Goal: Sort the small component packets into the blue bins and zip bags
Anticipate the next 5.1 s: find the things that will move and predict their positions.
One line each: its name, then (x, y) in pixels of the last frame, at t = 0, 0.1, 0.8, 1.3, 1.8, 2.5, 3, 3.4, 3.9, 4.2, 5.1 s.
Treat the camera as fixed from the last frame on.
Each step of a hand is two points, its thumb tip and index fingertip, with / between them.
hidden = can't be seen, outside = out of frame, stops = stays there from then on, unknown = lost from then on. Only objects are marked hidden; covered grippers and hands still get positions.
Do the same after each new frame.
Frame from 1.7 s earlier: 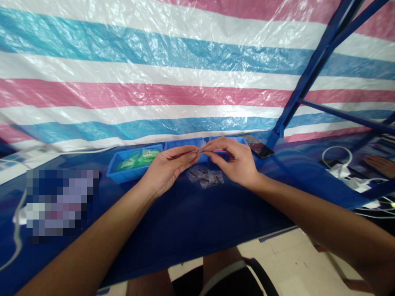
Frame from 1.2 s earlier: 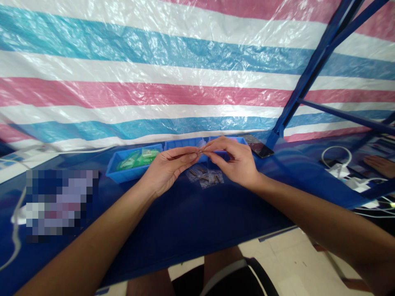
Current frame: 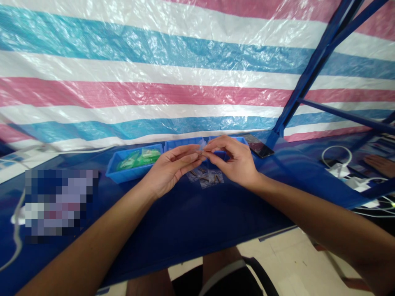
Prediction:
small clear component packet: (202, 154) (202, 155) (204, 154) (203, 152) (190, 151) hidden hidden hidden hidden hidden hidden
small clear component packet: hidden hidden hidden hidden hidden (195, 174) (196, 155) (198, 157) stops
left hand: (197, 157)/(197, 149) (197, 156)/(197, 151) (199, 155)/(199, 153) (203, 159)/(203, 156) (184, 151)/(185, 148) (184, 153)/(189, 151) (199, 159)/(197, 148) (200, 165)/(196, 149) stops
right hand: (206, 155)/(205, 153) (206, 155)/(205, 154) (207, 152)/(209, 146) (206, 153)/(207, 146) (204, 156)/(202, 148) (202, 174)/(196, 176) (201, 159)/(204, 151) (200, 163)/(202, 150) (199, 164)/(200, 151) (198, 166)/(199, 153) (197, 168)/(198, 155)

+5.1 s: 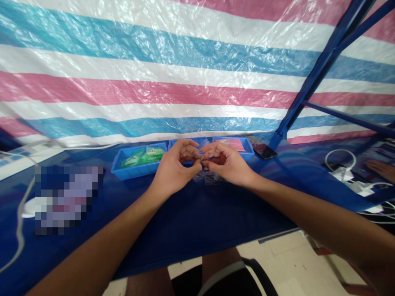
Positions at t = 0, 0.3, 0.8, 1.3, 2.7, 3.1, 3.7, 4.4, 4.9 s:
left hand: (202, 164)/(198, 148) (206, 162)/(199, 144) (210, 165)/(205, 148) (210, 167)/(206, 146) (202, 159)/(203, 153) (204, 158)/(198, 156) (201, 157)/(199, 156) (184, 155)/(192, 148) (190, 158)/(201, 152)
right hand: (202, 166)/(202, 154) (204, 166)/(204, 153) (207, 170)/(206, 155) (208, 169)/(204, 153) (210, 154)/(208, 154) (208, 154)/(206, 153) (205, 158)/(204, 152) (199, 185)/(193, 179) (203, 179)/(197, 181)

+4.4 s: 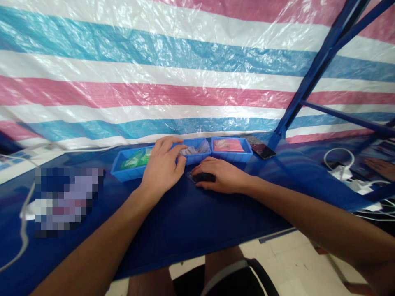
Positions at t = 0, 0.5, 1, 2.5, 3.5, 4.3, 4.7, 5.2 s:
small clear component packet: (193, 176) (192, 180) (197, 174) (198, 155) (204, 161) (198, 152) (191, 151) hidden
left hand: (183, 156)/(191, 149) (189, 159)/(200, 153) (191, 157)/(200, 153) (201, 159)/(193, 149) (205, 166)/(203, 150) (194, 157)/(193, 147) (187, 158)/(192, 156) (190, 158)/(196, 155)
right hand: (199, 186)/(192, 179) (202, 180)/(196, 181) (201, 179)/(195, 178) (201, 162)/(202, 159) (204, 169)/(206, 158) (204, 158)/(206, 151) (202, 169)/(204, 168) (207, 187)/(205, 177)

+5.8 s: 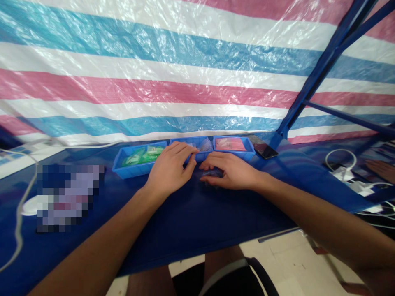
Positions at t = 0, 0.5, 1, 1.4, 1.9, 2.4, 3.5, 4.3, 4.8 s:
small clear component packet: (211, 173) (210, 175) (207, 152) (206, 149) (206, 151) (212, 156) (204, 152) stops
left hand: (194, 157)/(199, 154) (196, 158)/(201, 156) (207, 160)/(203, 146) (205, 155)/(197, 141) (207, 162)/(201, 151) (210, 167)/(207, 158) (196, 154)/(201, 153) (205, 157)/(203, 155) (202, 154)/(200, 151)
right hand: (204, 182)/(203, 174) (208, 183)/(205, 179) (205, 165)/(204, 145) (207, 158)/(209, 141) (206, 163)/(205, 147) (208, 169)/(205, 153) (213, 153)/(206, 155) (206, 158)/(206, 146) (210, 155)/(207, 154)

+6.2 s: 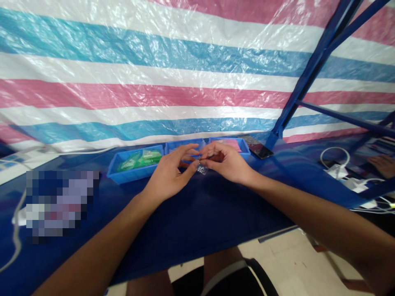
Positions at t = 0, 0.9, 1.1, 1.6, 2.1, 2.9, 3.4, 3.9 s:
small clear component packet: (201, 167) (201, 162) (200, 162) (200, 160) (198, 155) (198, 151) (187, 151) hidden
blue plastic bin: (234, 150) (234, 150) (234, 150) (234, 150) (234, 150) (234, 150) (234, 150) (224, 151)
left hand: (200, 163)/(200, 149) (202, 168)/(199, 150) (201, 170)/(199, 153) (200, 167)/(195, 149) (196, 159)/(199, 158) (202, 161)/(202, 154) (179, 154)/(186, 149) (186, 157)/(189, 151)
right hand: (201, 164)/(202, 157) (201, 170)/(200, 155) (201, 172)/(199, 157) (200, 167)/(200, 155) (202, 161)/(202, 160) (206, 157)/(204, 161) (206, 160)/(200, 162) (214, 156)/(210, 143)

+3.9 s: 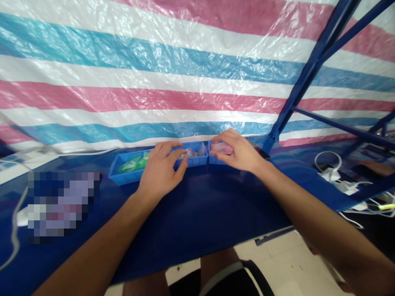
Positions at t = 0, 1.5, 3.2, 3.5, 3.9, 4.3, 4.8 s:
blue plastic bin: (223, 154) (196, 180) (228, 152) stops
stack of red packets: (222, 148) (222, 148) (188, 184) (186, 183) (186, 184) (187, 183) (185, 182)
blue plastic bin with clear packets: (191, 154) (191, 154) (191, 154) (191, 154) (187, 155) (194, 141) (220, 175)
left hand: (187, 160)/(190, 153) (164, 184)/(166, 185) (193, 189)/(194, 182) (189, 188)/(190, 181) (194, 190)/(192, 179) (191, 187)/(192, 177) (191, 185)/(193, 175)
right hand: (214, 158)/(210, 146) (178, 179)/(169, 123) (245, 161)/(234, 136) (227, 145)/(225, 134) (204, 163)/(201, 158) (213, 148)/(214, 142) (242, 167)/(238, 160)

